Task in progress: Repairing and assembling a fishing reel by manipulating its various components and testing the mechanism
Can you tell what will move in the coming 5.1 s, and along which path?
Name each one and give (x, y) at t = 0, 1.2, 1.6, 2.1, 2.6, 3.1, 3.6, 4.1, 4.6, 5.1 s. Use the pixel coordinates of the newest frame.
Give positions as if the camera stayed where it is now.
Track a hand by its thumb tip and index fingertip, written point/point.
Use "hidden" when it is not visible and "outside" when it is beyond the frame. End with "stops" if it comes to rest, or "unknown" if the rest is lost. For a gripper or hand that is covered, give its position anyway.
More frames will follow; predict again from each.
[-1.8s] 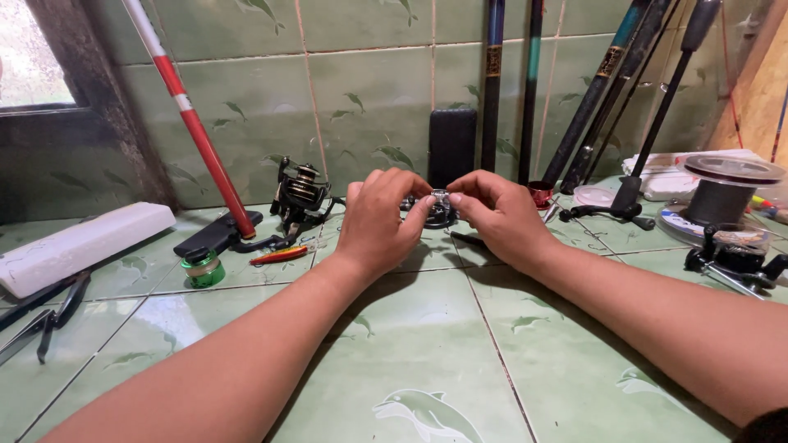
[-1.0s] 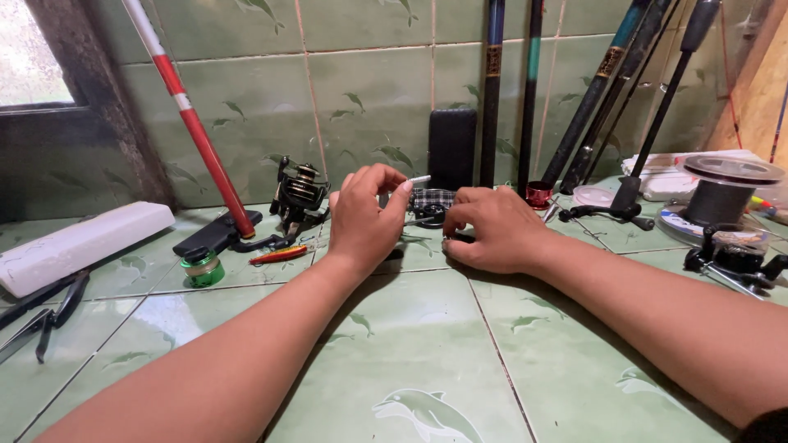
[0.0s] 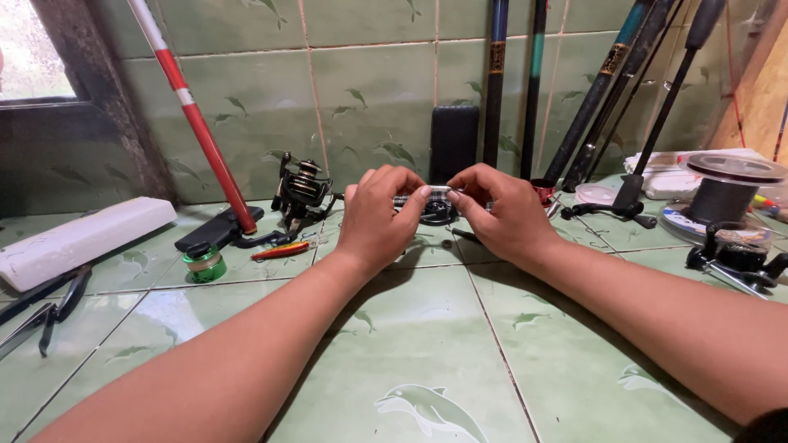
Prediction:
small silver pinion shaft: (437, 188) (430, 191) (430, 196) (430, 197) (424, 207) (425, 218) (430, 203) (424, 200) (418, 195) hidden
small round metal bearing: (446, 244) (446, 244) (446, 244) (446, 244) (446, 244) (442, 237) (438, 207) (436, 204) hidden hidden
left hand: (428, 189)/(422, 193) (419, 193)/(411, 193) (418, 194)/(410, 196) (417, 195)/(411, 197) (418, 208)/(418, 205) (421, 220)/(424, 218) (423, 206)/(422, 209) (414, 203)/(415, 204) (409, 201)/(414, 208) (372, 189)/(381, 199)
right hand: (454, 194)/(451, 189) (448, 200)/(455, 201) (446, 203)/(456, 209) (450, 203)/(459, 212) (451, 232)/(452, 228) (446, 236)/(451, 231) (438, 210)/(450, 205) (438, 206)/(451, 202) (433, 205)/(442, 202) (453, 216)/(467, 214)

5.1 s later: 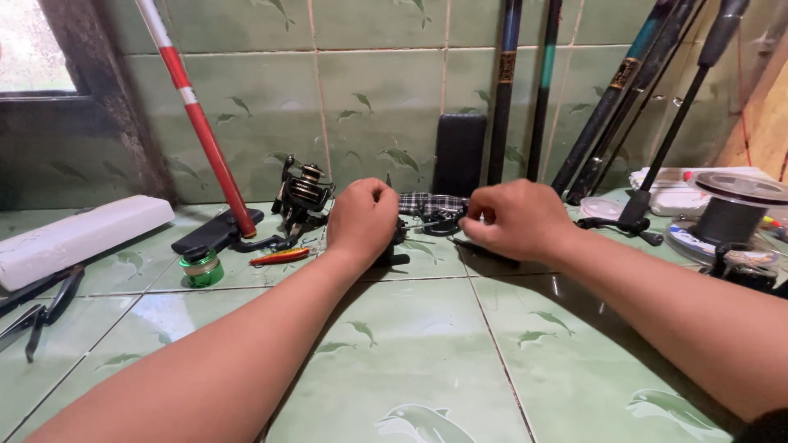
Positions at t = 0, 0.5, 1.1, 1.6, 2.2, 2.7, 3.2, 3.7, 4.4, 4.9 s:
black fishing reel body with shaft: (394, 240) (405, 229) (418, 214) (426, 210) (425, 203) (414, 206) (421, 205) (443, 215) stops
small black screwdriver: (488, 252) hidden hidden hidden (479, 247) (493, 214) (492, 212) (502, 199) (513, 193) (510, 194)
left hand: (387, 195)/(395, 205) (413, 236)/(407, 220) (420, 228)/(427, 200) (429, 225)/(436, 197) (432, 218)/(429, 187) (421, 222)/(426, 186) (436, 217)/(421, 172) (423, 205)/(432, 196) (431, 214)/(428, 182) (432, 208)/(430, 187)
right hand: (467, 224)/(481, 223) (468, 242)/(478, 242) (470, 239)/(477, 237) (473, 242)/(477, 238) (473, 248)/(477, 246) (488, 217)/(490, 214) (476, 221)/(476, 222) (484, 208)/(483, 205) (487, 198)/(485, 205) (484, 198)/(491, 217)

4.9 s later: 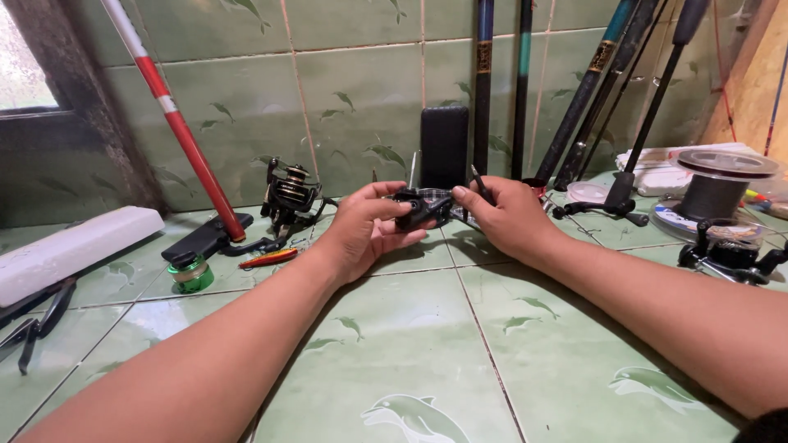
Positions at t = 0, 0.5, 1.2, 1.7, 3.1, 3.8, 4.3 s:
small black screwdriver: (483, 188) (490, 176) (458, 201) (457, 203) (448, 211) (447, 221) (449, 218)
left hand: (406, 207)/(405, 185) (409, 202)/(412, 192) (415, 214)/(409, 190) (425, 225)/(413, 191) (423, 222)/(432, 183) (413, 232)/(432, 192) (413, 236)/(432, 195)
right hand: (460, 194)/(467, 212) (485, 181)/(470, 203) (448, 214)/(450, 232) (448, 215)/(450, 228) (447, 206)/(443, 222) (438, 231)/(435, 226) (442, 227)/(444, 216)

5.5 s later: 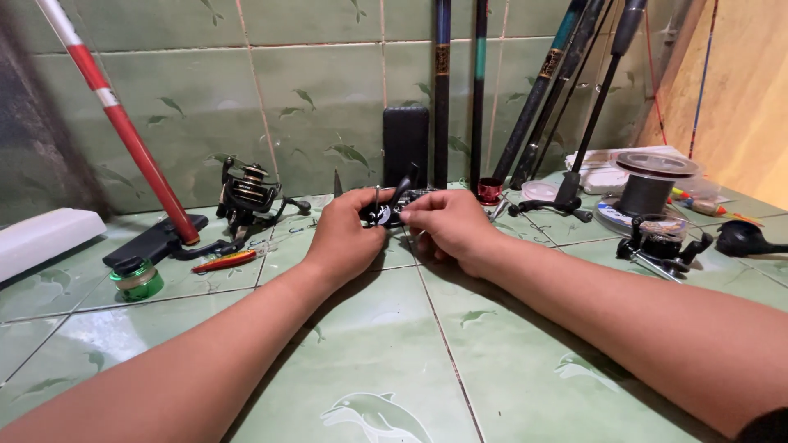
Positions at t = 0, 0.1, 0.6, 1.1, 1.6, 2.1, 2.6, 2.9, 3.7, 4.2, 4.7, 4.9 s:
black fishing reel body with shaft: (383, 213) (382, 212) (383, 213) (377, 213) (377, 210) (384, 209) (386, 209) (386, 207) (348, 200) (319, 198) stops
small black screwdriver: (410, 217) (409, 216) (413, 217) (406, 216) (414, 221) hidden hidden hidden (418, 232) hidden hidden hidden
tiny metal reel screw: hidden hidden hidden hidden hidden hidden (400, 207) (401, 206) (400, 239) (395, 243) stops
left hand: (372, 233)/(395, 192) (372, 232)/(395, 193) (375, 232)/(394, 192) (371, 233)/(392, 193) (368, 230)/(389, 188) (381, 226)/(400, 186) (385, 228)/(397, 191) (384, 224)/(394, 185) (354, 216)/(364, 185) (322, 205)/(311, 181) (332, 206)/(322, 188) (337, 207)/(325, 190)
right hand: (406, 217)/(408, 214) (400, 225)/(405, 214) (403, 229)/(408, 213) (402, 227)/(405, 216) (401, 210)/(398, 211) (401, 211)/(401, 208) (409, 214)/(402, 211) (410, 213)/(406, 211) (408, 243)/(402, 237) (418, 238)/(415, 229) (396, 244)/(395, 244) (396, 243)/(398, 240)

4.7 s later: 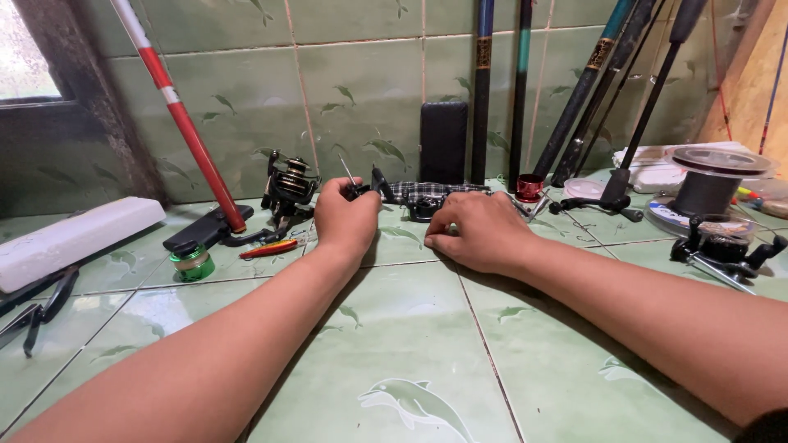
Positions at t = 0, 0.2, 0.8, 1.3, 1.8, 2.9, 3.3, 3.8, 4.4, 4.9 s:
black fishing reel body with shaft: (358, 192) (360, 192) (368, 203) (366, 209) hidden hidden hidden hidden hidden hidden
tiny metal reel screw: (427, 241) (428, 237) (438, 209) (438, 210) (438, 202) (434, 187) (432, 195) (429, 197) hidden hidden
left hand: (371, 199)/(361, 181) (376, 199)/(364, 183) (376, 208)/(339, 180) (370, 212)/(343, 194) (399, 197)/(391, 184) (427, 197)/(424, 192) (426, 198)/(429, 197) (422, 201)/(424, 202) (410, 211)/(408, 205) (411, 213)/(412, 210)
right hand: (434, 238)/(432, 238) (434, 236)/(435, 234) (441, 210)/(446, 212) (441, 212)/(443, 213) (444, 208)/(445, 208) (448, 188)/(436, 195) (441, 199)/(434, 191) (440, 203)/(433, 198) (442, 199)/(446, 196) (436, 207)/(440, 211)

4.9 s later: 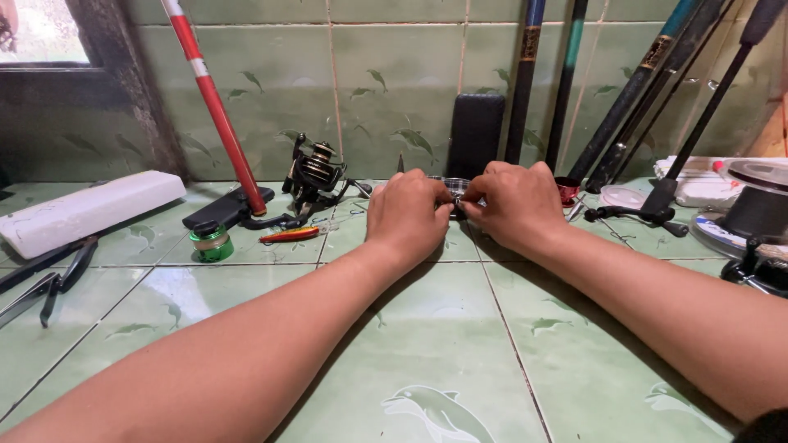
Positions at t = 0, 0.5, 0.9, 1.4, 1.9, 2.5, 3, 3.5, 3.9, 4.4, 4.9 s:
black fishing reel body with shaft: hidden (390, 207) (394, 203) (399, 196) (424, 171) (425, 174) (424, 170) (438, 176) (457, 187) (454, 187) (446, 180)
small black screwdriver: hidden hidden hidden hidden (497, 185) (512, 171) (500, 210) (508, 187) (504, 194) stops
left hand: (445, 208)/(445, 204) (384, 178)/(382, 179) (403, 205)/(365, 186) (398, 209)/(385, 176) (445, 181)/(412, 143) (441, 171)/(416, 148) (437, 164)/(425, 159) (450, 177)/(443, 171) (467, 186)/(463, 189) (466, 192)/(459, 192) (456, 187)/(448, 180)
right hand: (471, 203)/(474, 207) (494, 226)/(497, 226) (487, 231)/(496, 229) (482, 218)/(496, 216) (487, 184)/(489, 181) (501, 176)/(505, 157) (479, 216)/(476, 212) (496, 189)/(488, 176) (488, 197)/(479, 181) (485, 201)/(472, 188) (501, 190)/(486, 182)

